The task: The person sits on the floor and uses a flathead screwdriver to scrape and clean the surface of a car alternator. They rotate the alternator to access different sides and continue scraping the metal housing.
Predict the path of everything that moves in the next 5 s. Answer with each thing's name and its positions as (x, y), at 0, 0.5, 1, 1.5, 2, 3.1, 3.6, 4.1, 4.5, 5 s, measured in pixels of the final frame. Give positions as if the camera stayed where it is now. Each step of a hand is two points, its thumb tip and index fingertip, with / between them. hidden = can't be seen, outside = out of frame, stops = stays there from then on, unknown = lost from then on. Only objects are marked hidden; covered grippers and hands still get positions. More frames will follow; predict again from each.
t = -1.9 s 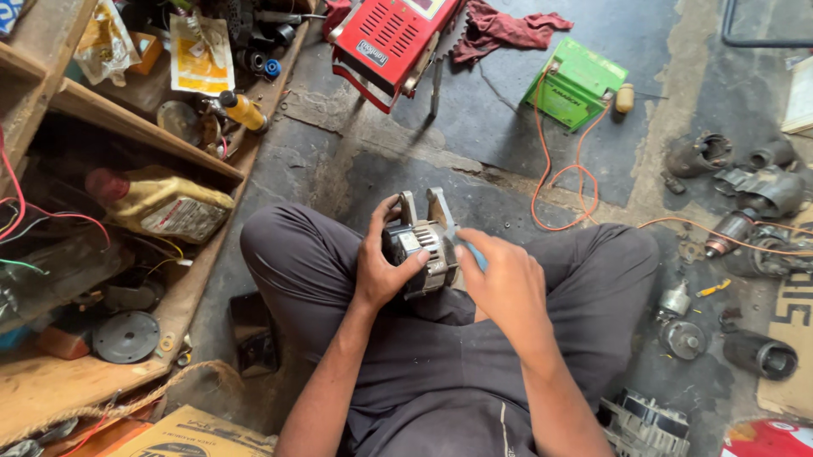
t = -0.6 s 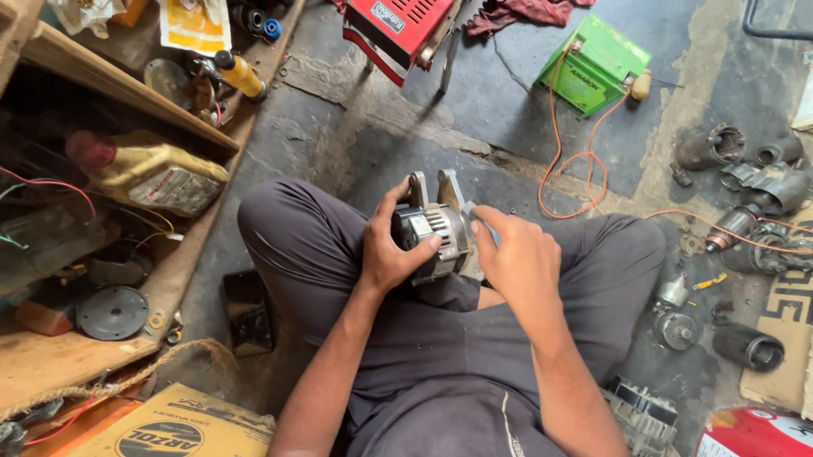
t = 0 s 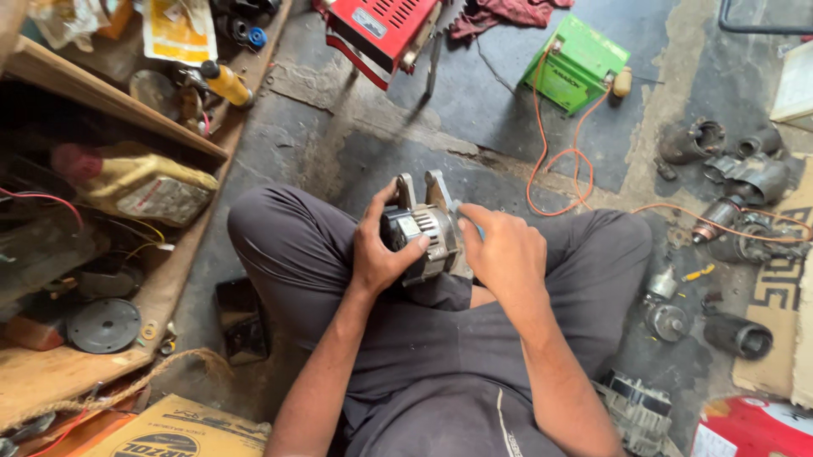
blue-handled scraping tool: (470, 221) (468, 214) (469, 212) (464, 206) (470, 199) (471, 195) (466, 196) (466, 200) (464, 189) (462, 203)
right hand: (460, 216)/(459, 202) (461, 220)/(462, 206) (462, 215)/(463, 201) (458, 209)/(459, 195) (462, 204)/(462, 194) (457, 193)/(456, 182) (456, 194)/(456, 182) (450, 190)/(450, 179) stops

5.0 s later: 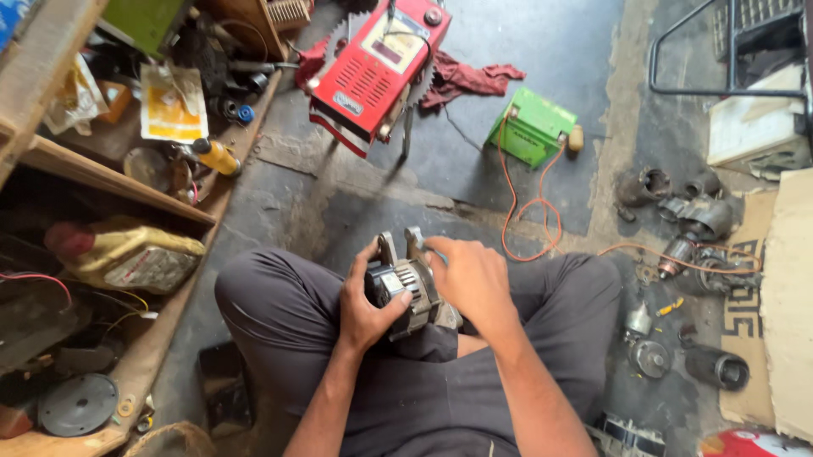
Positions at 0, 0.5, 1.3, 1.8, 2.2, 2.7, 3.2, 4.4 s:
blue-handled scraping tool: (437, 254) (502, 294) (482, 336) (476, 325) (466, 313) (531, 316) (524, 309) (460, 300)
left hand: (405, 289)/(376, 236) (403, 286)/(374, 236) (416, 319)/(380, 257) (416, 314)/(381, 264) (415, 325)/(380, 261) (415, 328)/(386, 268) (411, 331)/(383, 271) (408, 289)/(386, 260)
right hand: (426, 246)/(424, 236) (491, 293)/(496, 276) (470, 335)/(472, 315) (463, 322)/(461, 309) (460, 317)/(458, 301) (528, 322)/(530, 305) (516, 308)/(523, 291) (453, 301)/(456, 288)

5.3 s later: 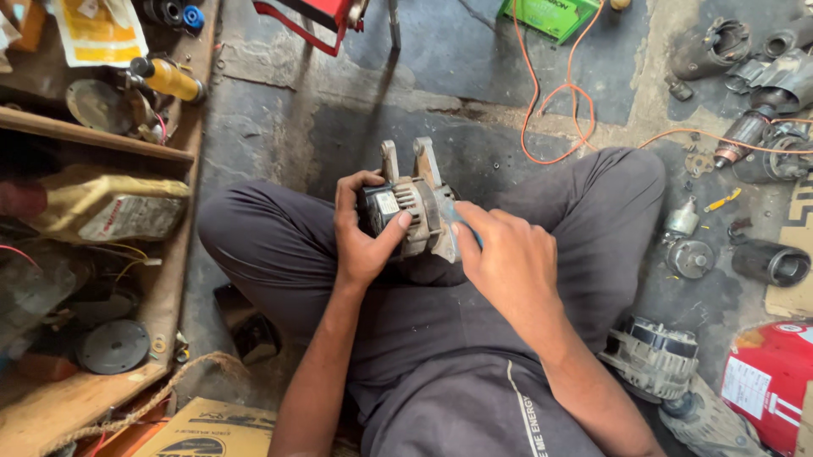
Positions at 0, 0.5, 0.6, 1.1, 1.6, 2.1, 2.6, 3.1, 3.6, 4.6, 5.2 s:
silver alternator with black end cover: (404, 213) (409, 213) (408, 216) (418, 218) (415, 216) (423, 201) (412, 173) (420, 191) (424, 183) (419, 182) (417, 193)
blue-handled scraping tool: (465, 223) (464, 223) (463, 225) (460, 216) (457, 211) (464, 196) (452, 176) (462, 192) (468, 195) (463, 182) (465, 195)
left hand: (406, 216)/(379, 185) (408, 216)/(381, 183) (409, 217)/(383, 185) (417, 219)/(391, 187) (416, 209)/(391, 177) (421, 195)/(396, 160) (410, 178)/(387, 148) (414, 190)/(391, 157) (415, 181)/(390, 151) (416, 184)/(390, 151) (412, 187)/(388, 154)
right hand: (460, 230)/(462, 210) (460, 229)/(463, 208) (458, 232)/(462, 212) (462, 220)/(465, 211) (461, 221)/(464, 210) (463, 212)/(464, 193) (453, 195)/(459, 172) (464, 214)/(469, 188) (465, 207)/(469, 184) (471, 194)/(477, 173) (470, 206)/(471, 182)

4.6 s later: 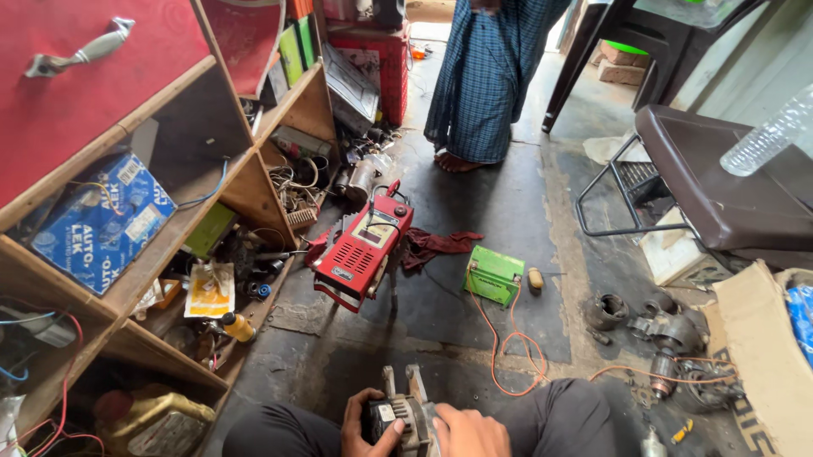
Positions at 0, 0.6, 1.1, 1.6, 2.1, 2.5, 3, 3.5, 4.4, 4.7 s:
silver alternator with black end cover: (401, 420) (401, 427) (403, 431) (397, 429) (393, 433) (393, 431) (394, 432) (393, 431) (421, 427) (420, 427)
blue-handled scraping tool: (436, 416) (438, 423) (441, 426) (439, 432) (469, 438) (443, 431) (440, 422) (436, 427) (468, 446) (457, 446)
left hand: (400, 421)/(379, 397) (397, 420)/(377, 397) (397, 423)/(376, 395) (394, 422)/(373, 394) (390, 432)/(370, 402) (392, 432)/(371, 403) (395, 434)/(373, 404) (393, 432)/(372, 403) (434, 454)/(427, 374) (436, 452)/(418, 389)
right hand: (443, 426)/(445, 409) (442, 430)/(440, 412) (440, 432)/(437, 415) (440, 436)/(439, 421) (467, 448)/(464, 419) (437, 436)/(431, 422) (439, 428)/(432, 415) (437, 437)/(431, 420) (461, 444)/(463, 423) (450, 445)/(451, 426)

